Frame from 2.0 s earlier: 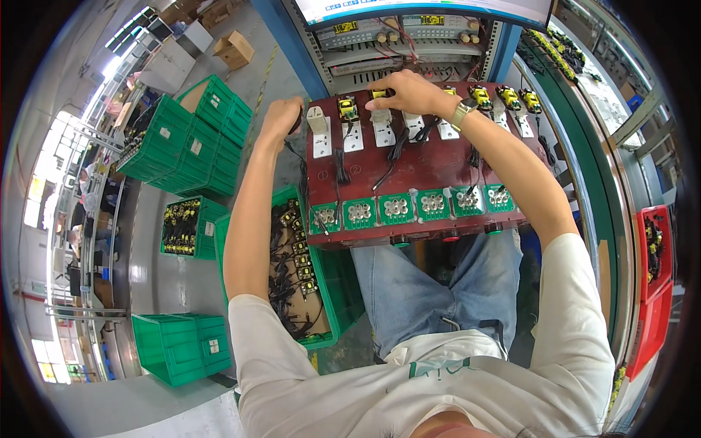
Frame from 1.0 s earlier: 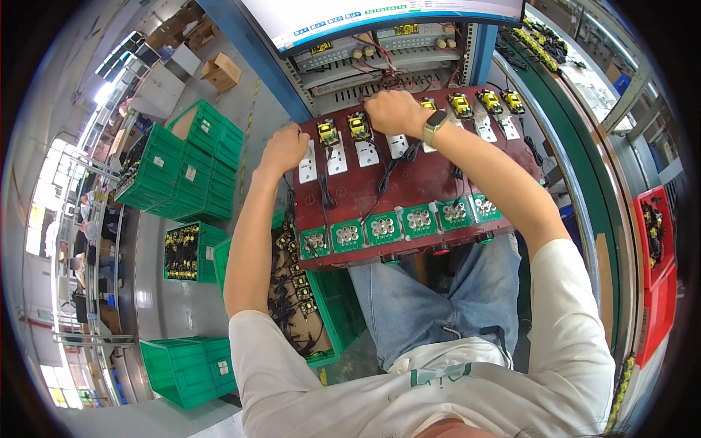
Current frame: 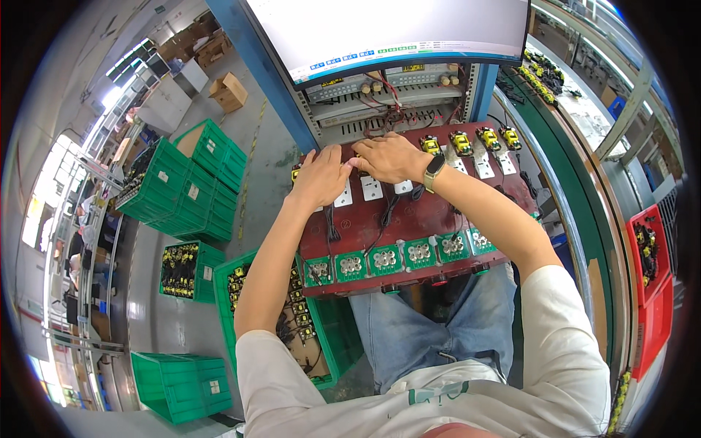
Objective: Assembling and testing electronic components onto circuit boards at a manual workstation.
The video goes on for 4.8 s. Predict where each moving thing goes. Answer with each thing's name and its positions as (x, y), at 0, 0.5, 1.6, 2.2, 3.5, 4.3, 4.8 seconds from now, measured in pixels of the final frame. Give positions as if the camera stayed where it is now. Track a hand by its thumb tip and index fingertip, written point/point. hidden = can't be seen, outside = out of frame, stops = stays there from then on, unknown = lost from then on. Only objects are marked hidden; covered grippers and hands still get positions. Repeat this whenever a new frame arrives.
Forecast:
left hand: (344, 166)/(334, 150) (335, 245)/(325, 239) (336, 256)/(338, 250) (342, 252)/(338, 247) (292, 251)/(290, 245) (299, 283)/(301, 275) (309, 260)/(307, 254)
right hand: (356, 162)/(362, 150) (383, 218)/(391, 226) (376, 239)/(384, 237) (388, 243)/(391, 240) (396, 198)/(396, 191) (424, 233)/(428, 230) (417, 240)/(419, 238)

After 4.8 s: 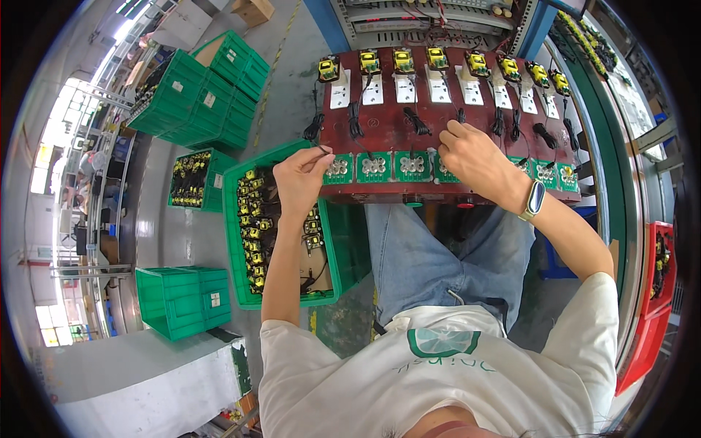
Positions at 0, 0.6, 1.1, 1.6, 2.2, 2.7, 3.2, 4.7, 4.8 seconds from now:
yellow circuit board with black cable: (509, 68) (509, 68) (509, 68) (509, 68) (509, 68) (497, 62) (553, 77) hidden hidden
left hand: (325, 160)/(324, 153) (324, 169)/(323, 162) (356, 225)/(350, 217) (402, 212)/(392, 210) (509, 177)/(507, 161) (528, 147)/(520, 150) (544, 181)/(542, 176) (538, 171)/(534, 160) (538, 171)/(534, 161)
right hand: (448, 155)/(450, 153) (444, 161)/(447, 158) (474, 205)/(470, 182) (470, 293)/(468, 285) (545, 153)/(546, 148) (490, 73)/(495, 67) (544, 86)/(531, 68) (566, 175)/(569, 169) (565, 174)/(568, 169)

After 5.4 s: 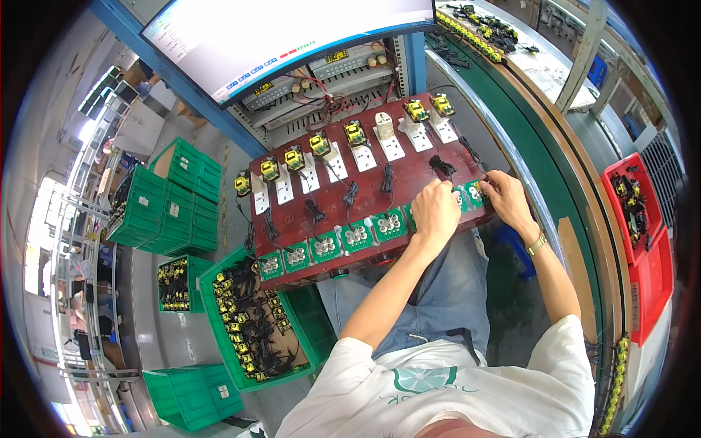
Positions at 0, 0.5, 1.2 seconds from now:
left hand: (452, 194)/(446, 194) (462, 165)/(453, 168) (432, 114)/(415, 106)
right hand: (484, 184)/(487, 183) (488, 161)/(492, 161) (435, 104)/(439, 99)

